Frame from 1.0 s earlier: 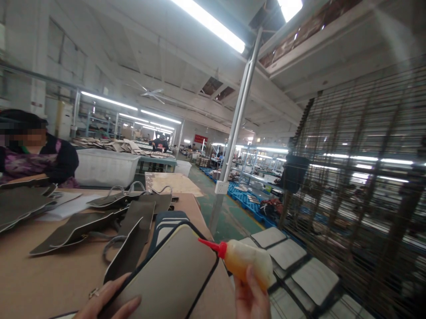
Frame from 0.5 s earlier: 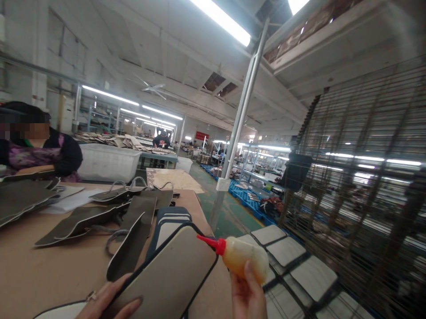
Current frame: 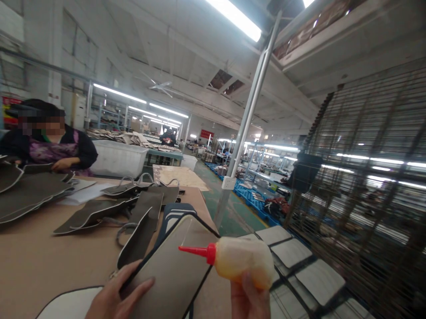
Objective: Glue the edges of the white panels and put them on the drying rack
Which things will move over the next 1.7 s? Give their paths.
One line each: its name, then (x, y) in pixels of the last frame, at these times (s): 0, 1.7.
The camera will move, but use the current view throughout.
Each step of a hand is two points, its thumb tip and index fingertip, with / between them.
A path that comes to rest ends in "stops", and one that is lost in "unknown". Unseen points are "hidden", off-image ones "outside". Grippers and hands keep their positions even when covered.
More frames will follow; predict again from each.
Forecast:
glue bottle with red nozzle: (240, 260) (222, 251)
white panel with dark border: (174, 273) (161, 276)
left hand: (150, 271)/(147, 262) (158, 255)/(163, 247)
right hand: (244, 266)/(252, 251) (221, 270)/(234, 247)

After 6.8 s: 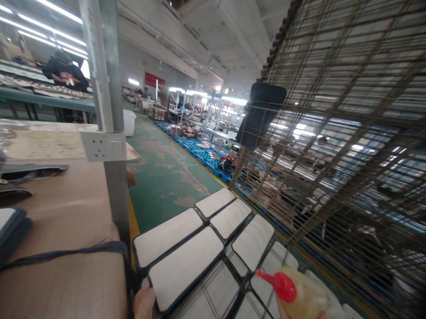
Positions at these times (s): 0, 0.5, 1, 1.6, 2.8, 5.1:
left hand: (155, 286)/(157, 284) (164, 279)/(159, 274) unknown

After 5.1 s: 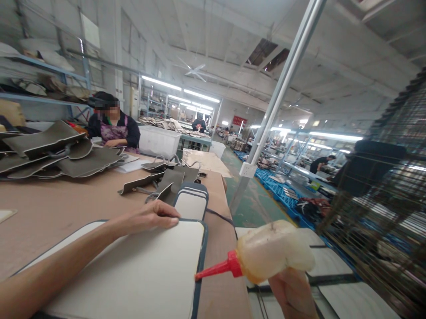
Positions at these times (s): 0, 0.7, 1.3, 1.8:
glue bottle with red nozzle: (270, 252) (270, 258) (268, 246) (259, 232)
white panel with dark border: (126, 270) (129, 265) (141, 255) (162, 246)
left hand: (181, 222)/(180, 232) (177, 215)/(176, 222) (172, 211)/(170, 214) (172, 210)/(168, 216)
right hand: (271, 259)/(271, 240) (273, 267)/(263, 244) (271, 253)/(281, 226) (260, 239)/(272, 219)

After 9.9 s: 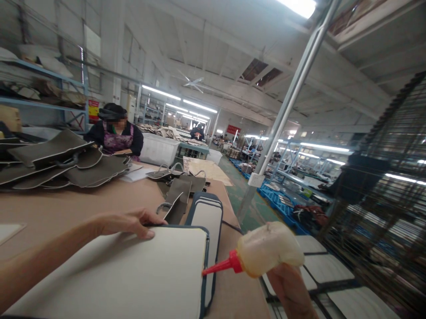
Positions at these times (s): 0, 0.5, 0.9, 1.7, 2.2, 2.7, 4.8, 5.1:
glue bottle with red nozzle: (268, 250) (267, 259) (268, 262) (270, 261) (267, 258) (258, 256) hidden hidden
white panel with dark border: (123, 275) (115, 277) (117, 270) (141, 262) (155, 260) (169, 259) (164, 258) (166, 249)
left hand: (155, 239)/(174, 238) (152, 237)/(168, 240) (151, 233)/(168, 233) (158, 231)/(170, 227) (164, 232)/(172, 228) (172, 229)/(178, 227) (173, 216)/(172, 219) (173, 213)/(172, 213)
right hand: (273, 261)/(266, 229) (275, 269)/(267, 233) (271, 273)/(270, 240) (268, 273)/(284, 244) (266, 267)/(281, 245) (259, 264)/(271, 244) unknown

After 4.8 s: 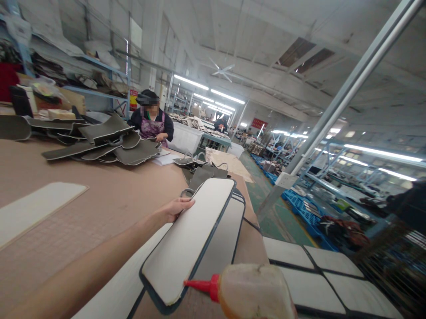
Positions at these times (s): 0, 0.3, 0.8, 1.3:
glue bottle with red nozzle: hidden hidden (268, 235) (253, 272)
white panel with dark border: (190, 239) (191, 231) (205, 235) (204, 231)
left hand: (200, 202)/(198, 205) (200, 200)/(198, 200) (211, 212)/(212, 207) (208, 208)/(208, 199)

